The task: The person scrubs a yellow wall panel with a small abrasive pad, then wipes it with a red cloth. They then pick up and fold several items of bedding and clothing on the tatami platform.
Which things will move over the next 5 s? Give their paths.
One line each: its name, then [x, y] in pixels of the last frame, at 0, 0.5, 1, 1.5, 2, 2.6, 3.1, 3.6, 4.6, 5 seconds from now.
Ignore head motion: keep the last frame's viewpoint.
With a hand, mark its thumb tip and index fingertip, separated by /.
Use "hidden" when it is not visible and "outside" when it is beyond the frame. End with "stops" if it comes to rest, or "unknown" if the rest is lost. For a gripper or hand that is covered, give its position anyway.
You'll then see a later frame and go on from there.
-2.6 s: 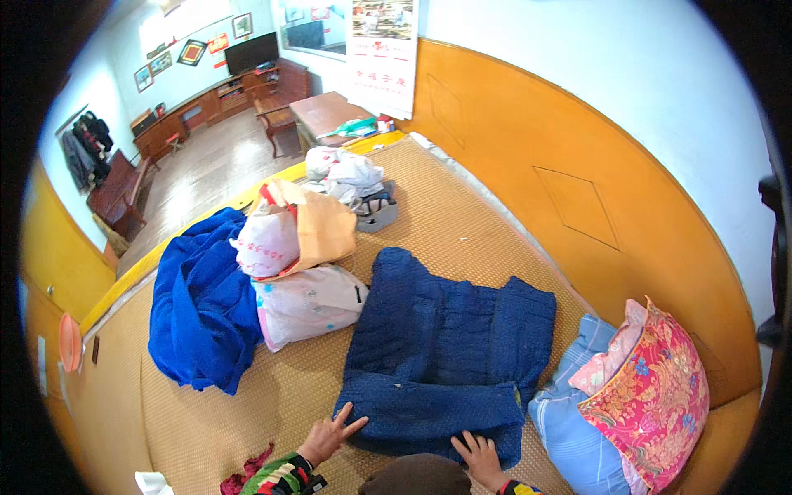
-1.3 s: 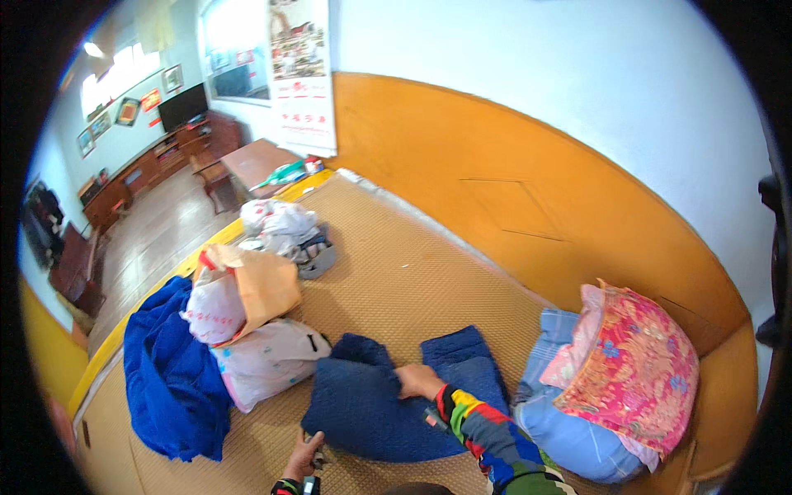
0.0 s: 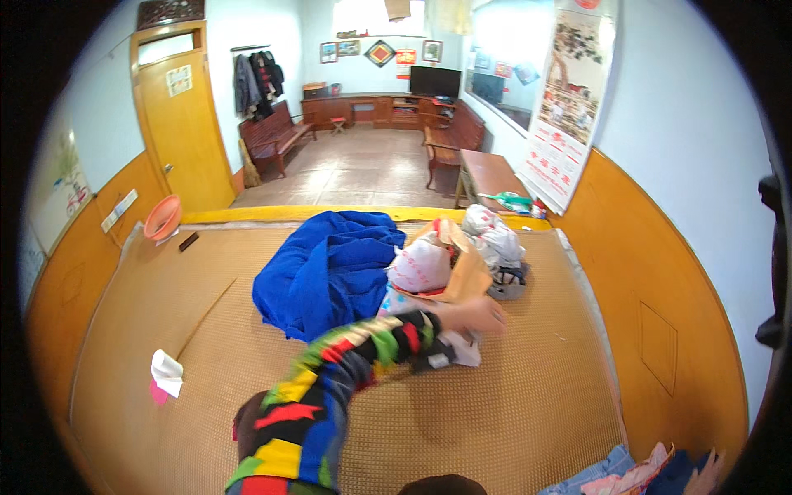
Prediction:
navy quilted cloth: [678, 474] [539, 445] [539, 445] [539, 445] [539, 445] [539, 445] [539, 445] [539, 445] [539, 445] hidden
large royal blue cloth: [328, 272] [332, 279] [328, 283] [334, 280] [338, 334] [305, 331] [324, 333] [314, 312] hidden outside
left hand: [504, 336]/[505, 328] [299, 296]/[282, 274] [323, 398]/[322, 398] [289, 312]/[297, 325] [258, 386]/[264, 381] [242, 392]/[240, 397] [263, 323]/[266, 326] [276, 318]/[281, 318] outside outside
right hand: [692, 474]/[715, 448] [401, 341]/[406, 334] [335, 336]/[354, 329] [396, 406]/[410, 396] [462, 311]/[513, 287] [297, 353]/[302, 343] [321, 347]/[365, 332] [325, 356]/[334, 349] unknown

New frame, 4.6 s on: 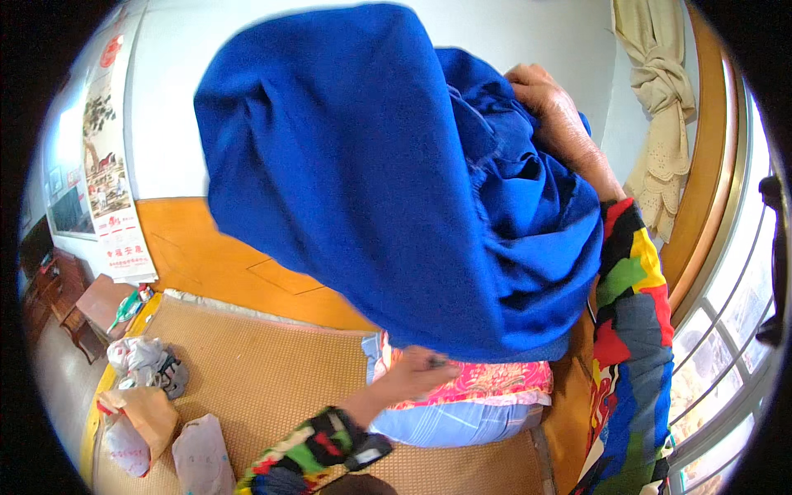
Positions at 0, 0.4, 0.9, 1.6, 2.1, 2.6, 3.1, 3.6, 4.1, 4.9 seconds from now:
large royal blue cloth: [396, 186] [464, 300] [458, 298] [428, 290] stops
white plastic bag with blue print: [202, 458] [202, 458] [202, 458] [202, 458] [225, 476] [189, 450] [154, 367] [159, 380] [184, 364] [324, 341]
filled tan paper bag: [139, 427] [139, 427] [139, 427] [139, 427] [139, 430] [136, 421] [131, 427] [135, 434] [134, 398] [265, 317]
left hand: [451, 369]/[451, 365] [461, 366]/[461, 349] [463, 303]/[455, 269] [145, 486]/[139, 488] [148, 469]/[155, 471] [148, 461]/[148, 457] [132, 463]/[136, 462] [131, 472]/[135, 470] [99, 410]/[102, 409] [234, 325]/[232, 319]
right hand: [524, 118]/[509, 105] [487, 259]/[481, 254] [489, 311]/[499, 280] [370, 325]/[358, 312] [209, 431]/[204, 407] [190, 415]/[195, 411] [151, 342]/[153, 337] [129, 403]/[138, 388] [155, 362]/[154, 364] [320, 311]/[323, 305]

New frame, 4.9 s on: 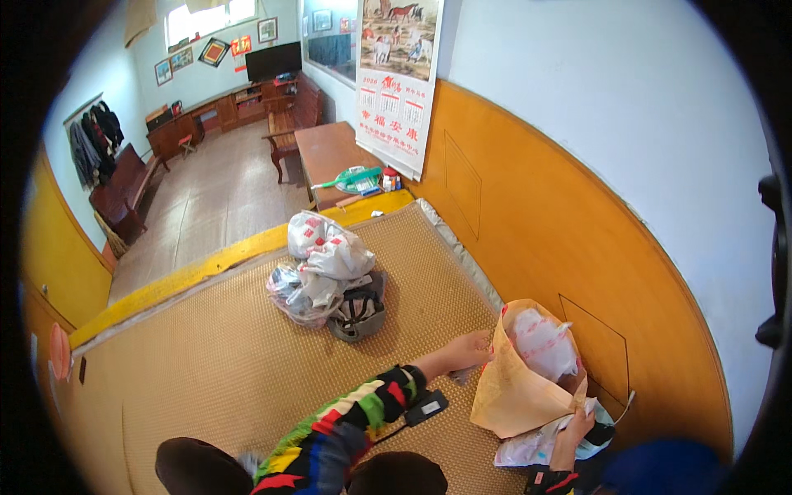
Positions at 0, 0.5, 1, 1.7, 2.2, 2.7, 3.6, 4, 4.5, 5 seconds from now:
filled tan paper bag: [530, 369] [521, 366] [515, 364] [508, 364] [483, 354] stops
dark red cloth: outside outside outside outside outside outside [209, 434] [213, 350] [321, 357] [383, 360]
left hand: [493, 360]/[491, 338] [501, 409]/[497, 360] [493, 337]/[491, 338] [492, 360]/[497, 349] [418, 300]/[424, 300] [153, 370]/[152, 368] [209, 479]/[212, 481] [234, 383]/[235, 387] [270, 365]/[275, 354] [347, 346]/[357, 328]
right hand: [579, 406]/[585, 398] [574, 397]/[581, 386] [568, 392]/[576, 381] [574, 404]/[596, 398] [588, 420]/[609, 424] [578, 393]/[593, 387] [499, 306]/[501, 297] [260, 366]/[280, 354] [359, 359]/[371, 344] [392, 375]/[395, 367]

